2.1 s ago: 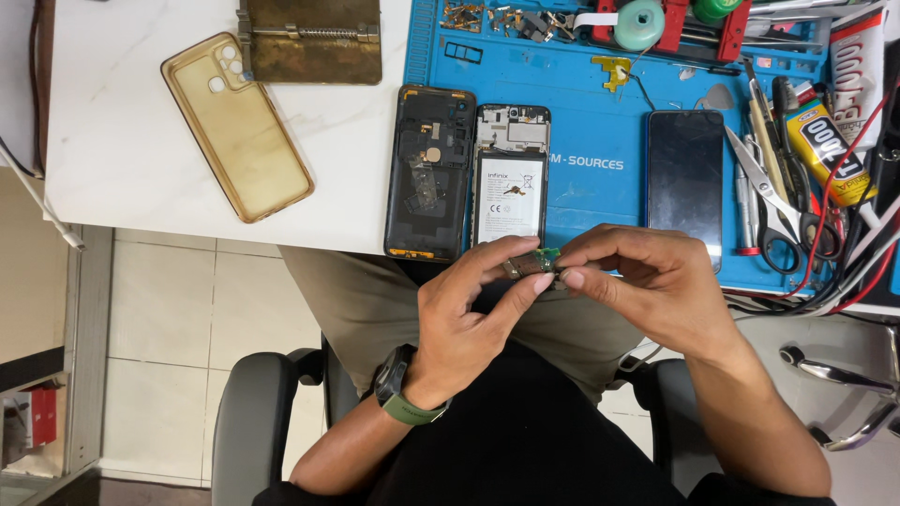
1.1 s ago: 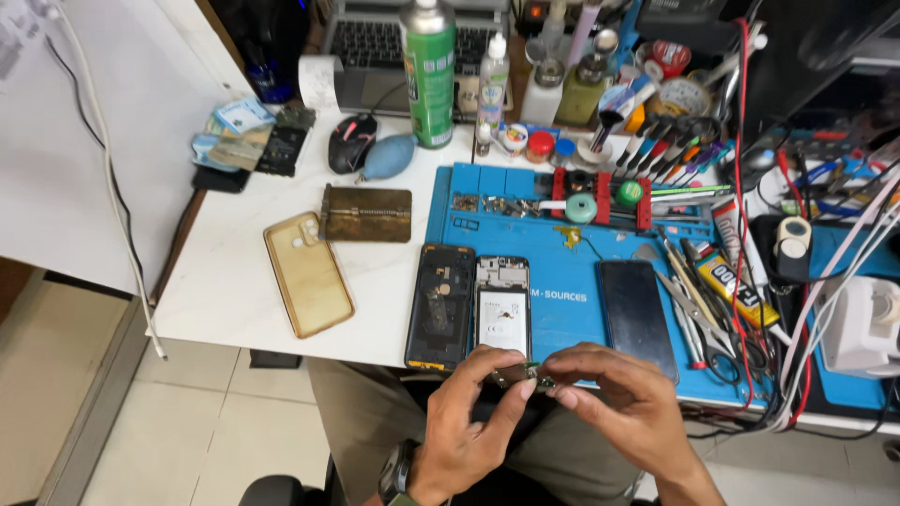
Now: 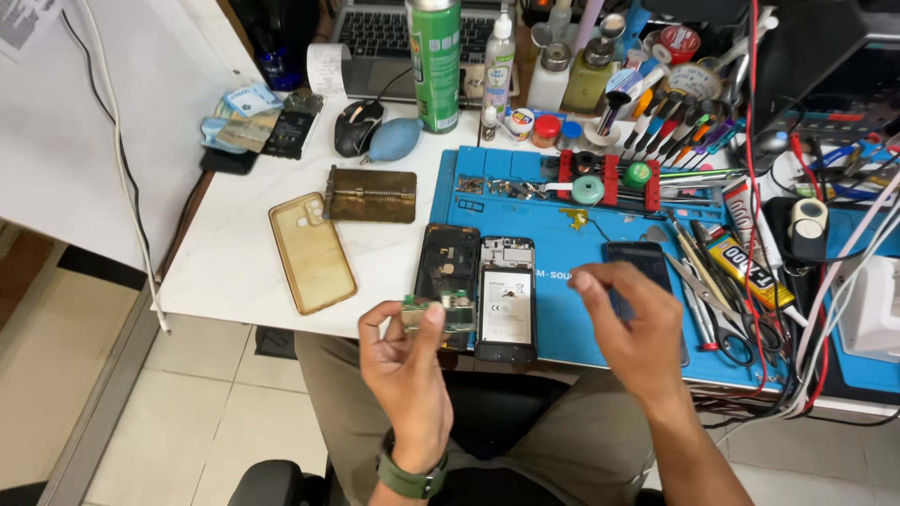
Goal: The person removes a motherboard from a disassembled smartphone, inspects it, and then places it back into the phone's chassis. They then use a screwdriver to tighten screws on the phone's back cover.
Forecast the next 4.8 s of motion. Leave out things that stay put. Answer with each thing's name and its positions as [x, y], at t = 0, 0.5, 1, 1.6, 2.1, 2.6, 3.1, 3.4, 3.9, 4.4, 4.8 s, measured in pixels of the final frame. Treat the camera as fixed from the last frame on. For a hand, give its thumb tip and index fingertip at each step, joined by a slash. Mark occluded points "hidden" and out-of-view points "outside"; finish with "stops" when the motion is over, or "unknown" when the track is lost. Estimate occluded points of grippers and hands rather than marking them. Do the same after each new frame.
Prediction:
green phone motherboard: [437, 313] [422, 340] [444, 328] [423, 325] [418, 316] [417, 320] [417, 322] [435, 320] [456, 324] [463, 328] [463, 318]
small component with copper flex tab: [509, 292] [509, 292] [511, 298] [492, 186] hidden hidden hidden hidden hidden hidden hidden
tiny black camera module: [571, 282] [515, 292] [511, 294] stops
blue compartment lid: [498, 163] [498, 163] [498, 163] [498, 163] [496, 142] [495, 132] [489, 163] stops
left hand: [432, 313]/[403, 308] [412, 337]/[390, 332] [439, 324]/[415, 318] [414, 319]/[394, 315] [410, 313]/[392, 309] [409, 317]/[391, 313] [407, 319]/[388, 315] [425, 323]/[406, 313] [448, 328]/[428, 316] [459, 334]/[433, 313] [467, 349]/[461, 352]
right hand: [583, 279]/[574, 281] [515, 300]/[515, 285] [523, 304]/[522, 301] [503, 178]/[502, 185] [506, 160]/[509, 161] [527, 130]/[516, 117] [517, 152]/[497, 136] [519, 206]/[509, 199] [515, 303]/[515, 292] [510, 305]/[511, 290] [514, 303]/[509, 286]

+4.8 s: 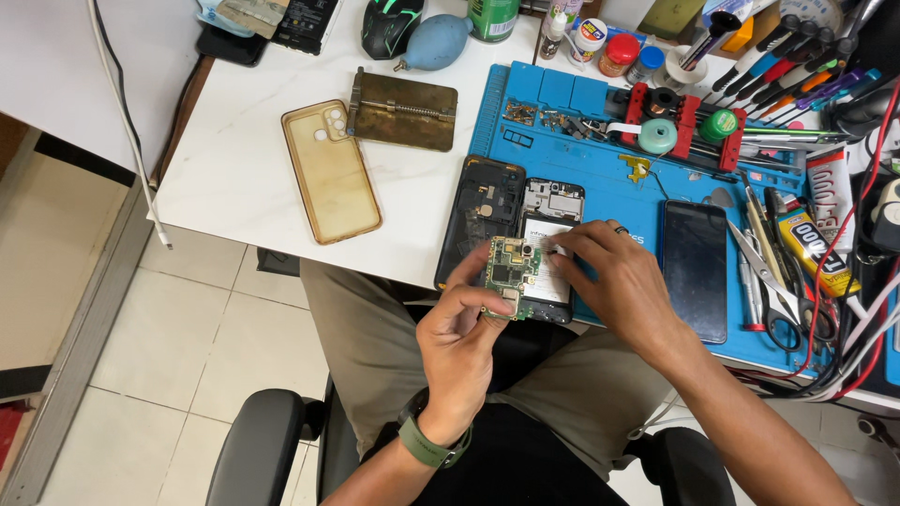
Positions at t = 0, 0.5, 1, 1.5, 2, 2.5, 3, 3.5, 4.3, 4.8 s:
green phone motherboard: [509, 274] [519, 270] [516, 269] [517, 278] [554, 266] [559, 252] [561, 245] [568, 249] [576, 252] [585, 261]
tiny black camera module: [551, 250] [551, 249] [554, 245] [578, 270] [567, 272] [550, 275] [546, 269] [547, 273] [550, 275] [553, 284]
left hand: [508, 308]/[506, 313] [518, 303]/[501, 261] [510, 294]/[488, 244] [537, 296]/[513, 255] [536, 286]/[533, 271] [539, 279]/[537, 271] [539, 281]/[539, 272] [545, 291]/[546, 282] [548, 293]/[548, 284] [553, 300]/[550, 289]
right hand: [556, 258]/[552, 239] [558, 261]/[556, 224] [565, 252]/[567, 228] [580, 276]/[620, 245] [575, 273]/[621, 241] [566, 272]/[582, 255] [555, 283]/[573, 261] [566, 287]/[600, 263] [560, 285]/[578, 277] [565, 292]/[579, 292]

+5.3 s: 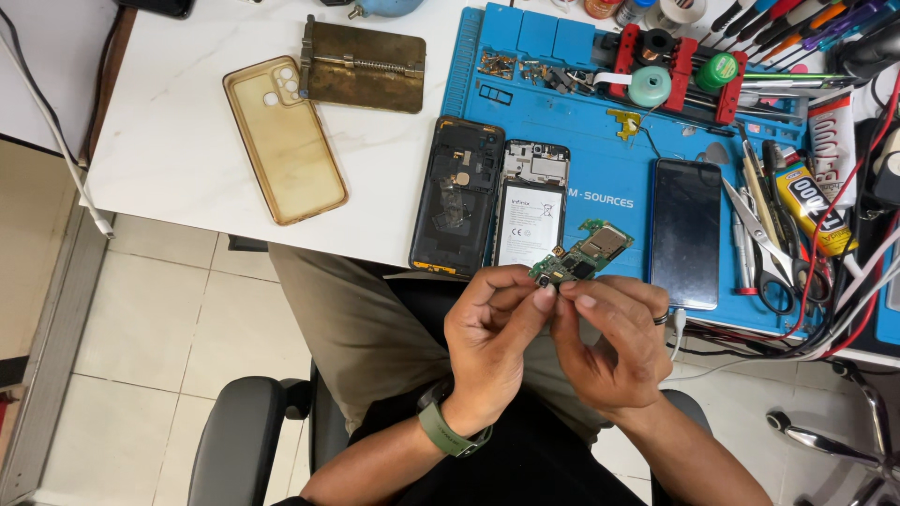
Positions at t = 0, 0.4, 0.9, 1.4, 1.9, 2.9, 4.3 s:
green phone motherboard: [581, 256] [597, 287] [603, 297] [607, 303] [608, 311] [590, 265] [582, 150]
tiny black camera module: [544, 281] [554, 310] [557, 319] [561, 326] [559, 330] [546, 273] hidden
left hand: [545, 296]/[538, 286] [557, 326]/[546, 305] [557, 332]/[547, 312] [562, 340]/[548, 317] [561, 342]/[546, 320] [550, 291]/[545, 277] [565, 313]/[553, 262]
right hand: [563, 292]/[584, 305] [568, 325]/[597, 346] [570, 331]/[602, 354] [568, 333]/[603, 360] [573, 338]/[606, 366] [607, 281]/[635, 256] [613, 157]/[615, 125]

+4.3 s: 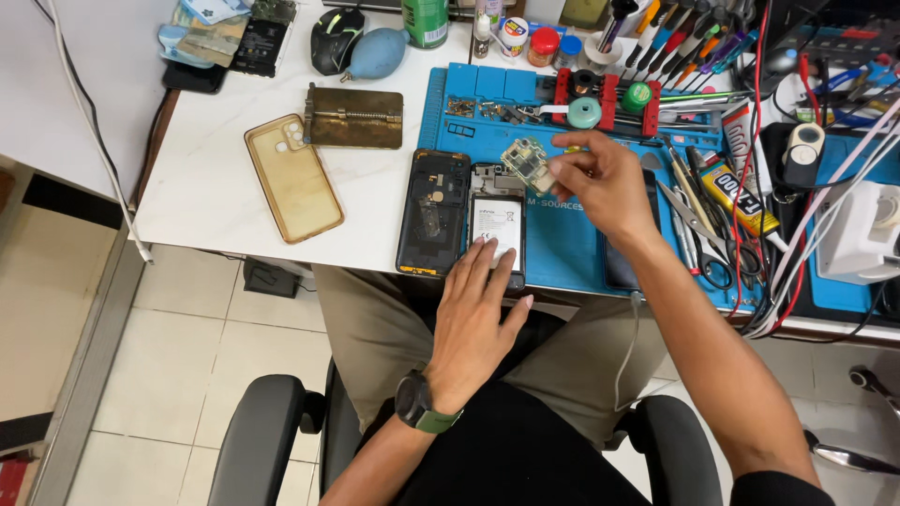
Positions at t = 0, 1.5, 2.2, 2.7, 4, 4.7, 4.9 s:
green phone motherboard: [530, 164] [514, 181] [539, 186] [540, 200] [540, 207] [543, 219] [544, 223]
phone chassis with white battery: [496, 225] [538, 248] [538, 245] [537, 249] [537, 255] [539, 261] [539, 262]
left hand: [527, 294]/[512, 252] [527, 244]/[481, 201] [524, 238]/[513, 191] [509, 227]/[513, 204] [507, 230]/[513, 218] [513, 237]/[516, 220] [513, 240]/[518, 224]
right hand: [554, 168]/[553, 143] [544, 166]/[533, 157] [579, 169]/[563, 164] [576, 185]/[564, 175] [580, 191]/[582, 186] [580, 207]/[586, 203] [580, 212]/[594, 200]

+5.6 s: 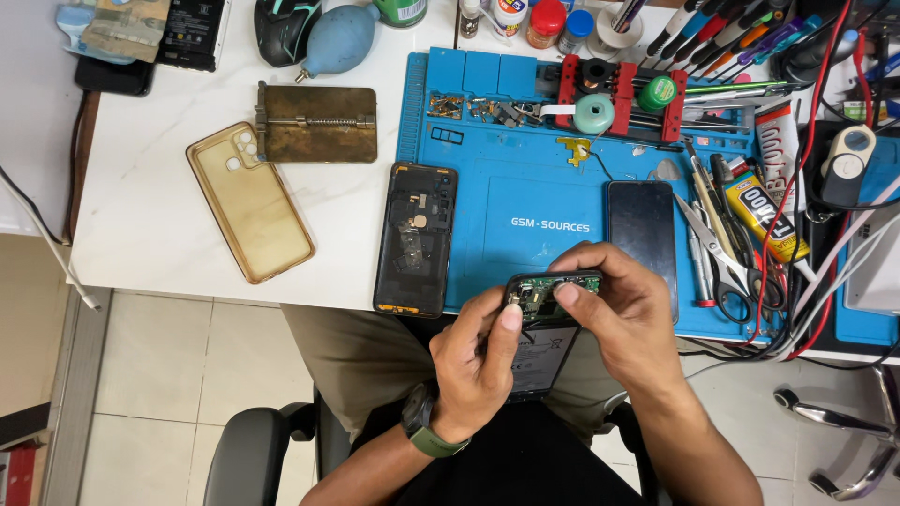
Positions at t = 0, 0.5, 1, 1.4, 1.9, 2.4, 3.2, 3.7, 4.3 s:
green phone motherboard: [551, 297] [548, 303] [540, 306] [548, 332] [572, 374] [555, 359] [553, 302] [555, 303] [540, 311]
phone chassis with white battery: [544, 339] [540, 342] [532, 351] [537, 377] [569, 428] [554, 416] [543, 348] [545, 350] [533, 362]
left hand: [510, 316]/[516, 294] [507, 321]/[514, 299] [496, 318]/[507, 297] [502, 340]/[517, 329] [524, 373]/[536, 370] [501, 366]/[509, 348] [543, 347]/[521, 276] [546, 347]/[517, 283] [536, 358]/[500, 286]
right hand: [559, 286]/[557, 272] [557, 296]/[555, 282] [562, 300]/[553, 272] [579, 328]/[577, 301] [606, 364]/[603, 347] [581, 356]/[577, 333] [578, 327]/[580, 279] [580, 325]/[581, 278] [587, 358]/[596, 293]

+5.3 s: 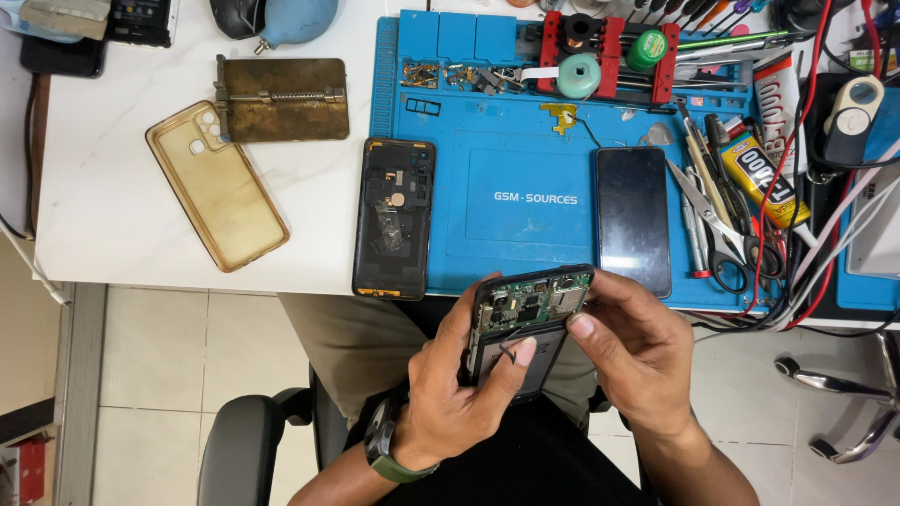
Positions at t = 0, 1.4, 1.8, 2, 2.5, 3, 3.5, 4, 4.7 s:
phone chassis with white battery: [523, 340] [518, 345] [517, 349] [515, 347] [523, 341] [518, 336] [517, 332] [523, 325] [515, 320]
left hand: [524, 351]/[482, 282] [519, 342]/[481, 268] [494, 338]/[485, 275] [504, 331]/[488, 295] [488, 335]/[486, 270] [507, 335]/[480, 268] [492, 327]/[479, 265] [509, 338]/[476, 267] [497, 329]/[477, 270]
right hand: [575, 323]/[580, 272] [577, 322]/[578, 268] [573, 324]/[574, 272] [562, 335]/[577, 273] [567, 317]/[575, 266] [563, 312]/[571, 265] stops

